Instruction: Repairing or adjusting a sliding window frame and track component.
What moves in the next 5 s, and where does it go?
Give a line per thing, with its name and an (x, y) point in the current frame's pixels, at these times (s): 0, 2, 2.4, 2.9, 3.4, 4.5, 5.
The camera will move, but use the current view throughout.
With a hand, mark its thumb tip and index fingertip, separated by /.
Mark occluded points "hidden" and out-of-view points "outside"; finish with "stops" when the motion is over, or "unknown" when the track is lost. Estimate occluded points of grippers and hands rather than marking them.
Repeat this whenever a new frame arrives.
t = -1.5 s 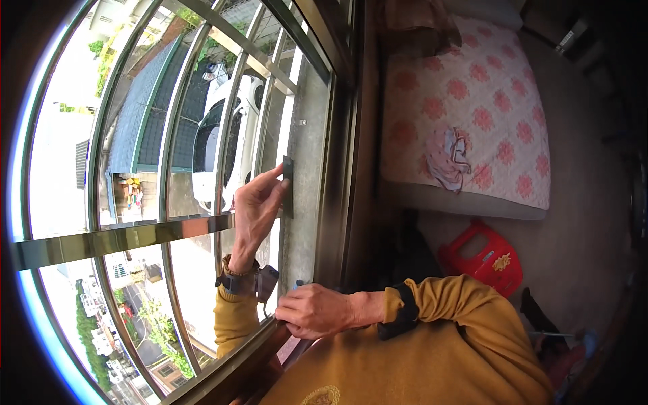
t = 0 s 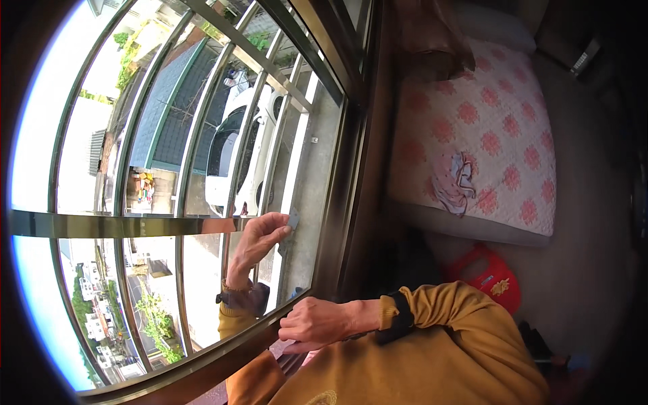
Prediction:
metal utility knife blade: (289, 231) (217, 210) (219, 196) (223, 126) (242, 82) (258, 99) (237, 109)
left hand: (290, 230)/(291, 224) (218, 217)/(214, 215) (212, 201)/(211, 198) (212, 134)/(217, 127) (232, 91)/(235, 82) (250, 103)/(253, 95) (227, 118)/(229, 105)
right hand: (290, 347)/(296, 336) (286, 337)/(278, 332) (253, 351)/(229, 341) (253, 350)/(227, 341) (250, 352)/(229, 340) (253, 350)/(236, 349) (254, 346)/(237, 344)

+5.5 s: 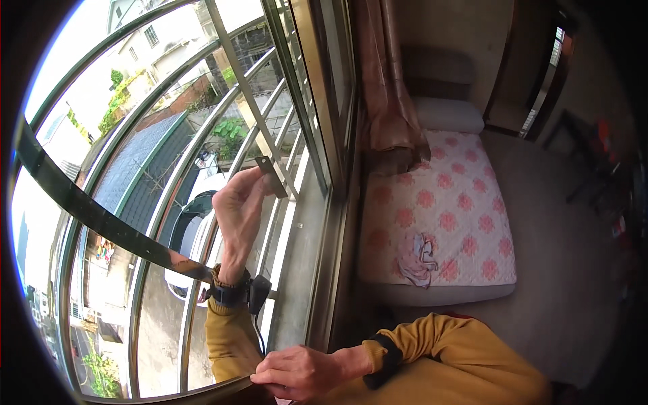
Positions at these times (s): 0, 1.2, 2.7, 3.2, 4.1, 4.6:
metal utility knife blade: (271, 177) (263, 163) (289, 196) (296, 217) (291, 233) (298, 254)
left hand: (268, 178)/(270, 168) (262, 151)/(260, 146) (292, 185)/(293, 185) (296, 207)/(295, 206) (294, 223)/(292, 222) (301, 245)/(297, 245)
right hand: (271, 383)/(261, 378) (265, 383)/(256, 379) (262, 379)/(262, 377) (260, 382)/(258, 380) (257, 382)/(255, 378) (256, 385)/(254, 379)

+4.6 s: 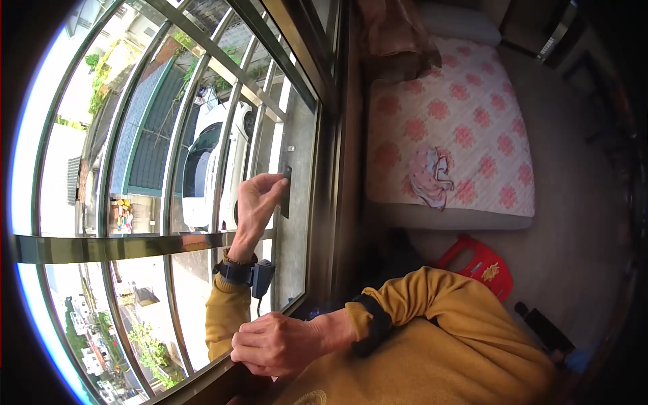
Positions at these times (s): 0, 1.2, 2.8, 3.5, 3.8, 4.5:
metal utility knife blade: (286, 191) (269, 212) (257, 295) (303, 357) (347, 322) (355, 256)
left hand: (286, 181)/(283, 180) (268, 216)/(265, 210) (259, 295)/(257, 293) (300, 360)/(297, 358) (348, 328)/(338, 327) (345, 281)/(331, 267)
right hand: (248, 359)/(243, 354) (367, 256)/(363, 254) (335, 321)/(327, 323) (323, 289)/(317, 290) (338, 303)/(341, 312) (365, 258)/(361, 261)

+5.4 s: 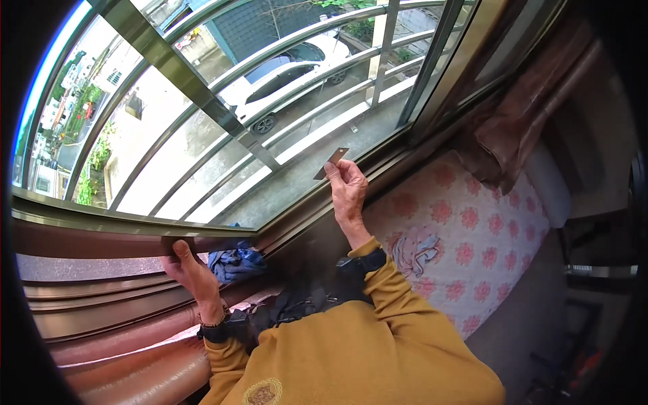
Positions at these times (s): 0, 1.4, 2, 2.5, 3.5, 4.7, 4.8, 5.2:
metal utility knife blade: (331, 164) (322, 203) (293, 248) (280, 250) (291, 253) stops
left hand: (174, 244)/(174, 232) (251, 251)/(267, 252) (283, 246)/(300, 253) (270, 252)/(284, 261) (288, 254)/(289, 260) (285, 251)/(289, 259) stops
right hand: (328, 165)/(330, 165) (327, 203)/(322, 205) (302, 244)/(297, 254) (288, 249)/(281, 256) (295, 233)/(291, 240) (295, 239)/(291, 251) stops

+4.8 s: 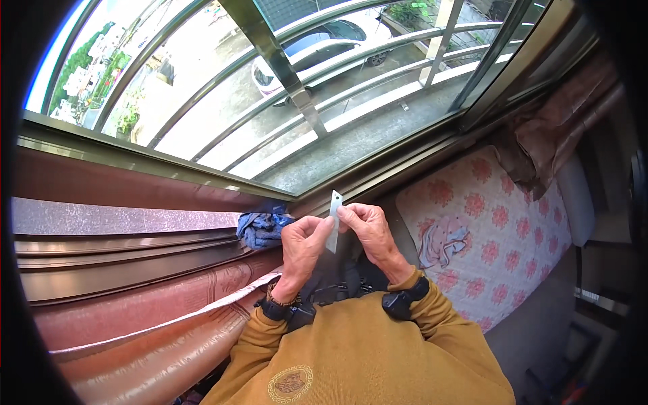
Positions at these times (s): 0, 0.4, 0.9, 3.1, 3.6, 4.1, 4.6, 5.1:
metal utility knife blade: (334, 221) (333, 221) (326, 216) (259, 156) (268, 146) (338, 138) (376, 119) (371, 121)
left hand: (330, 220)/(332, 229) (330, 218)/(333, 228) (322, 216)/(325, 224) (254, 156)/(253, 162) (263, 149)/(262, 153) (338, 135)/(331, 141) (376, 117)/(375, 117) (372, 119)/(378, 109)
right hand: (342, 210)/(336, 222) (345, 209)/(337, 219) (343, 215)/(337, 220) (391, 223)/(388, 224) (404, 232)/(401, 232) (418, 240)/(414, 240) (403, 231)/(400, 230) (398, 241)/(395, 240)

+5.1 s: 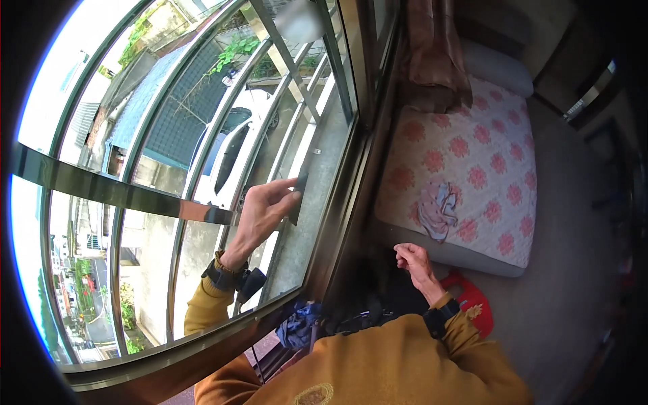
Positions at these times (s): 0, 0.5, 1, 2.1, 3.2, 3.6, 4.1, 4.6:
metal utility knife blade: (298, 196) (295, 200) (297, 193) (304, 189) (300, 201) (298, 198) (306, 192) (299, 183)
left hand: (297, 196)/(295, 183) (297, 192)/(297, 185) (299, 189)/(299, 183) (303, 185)/(303, 181) (300, 196)/(300, 194) (299, 196)/(299, 193) (307, 187)/(305, 183) (300, 181)/(300, 177)

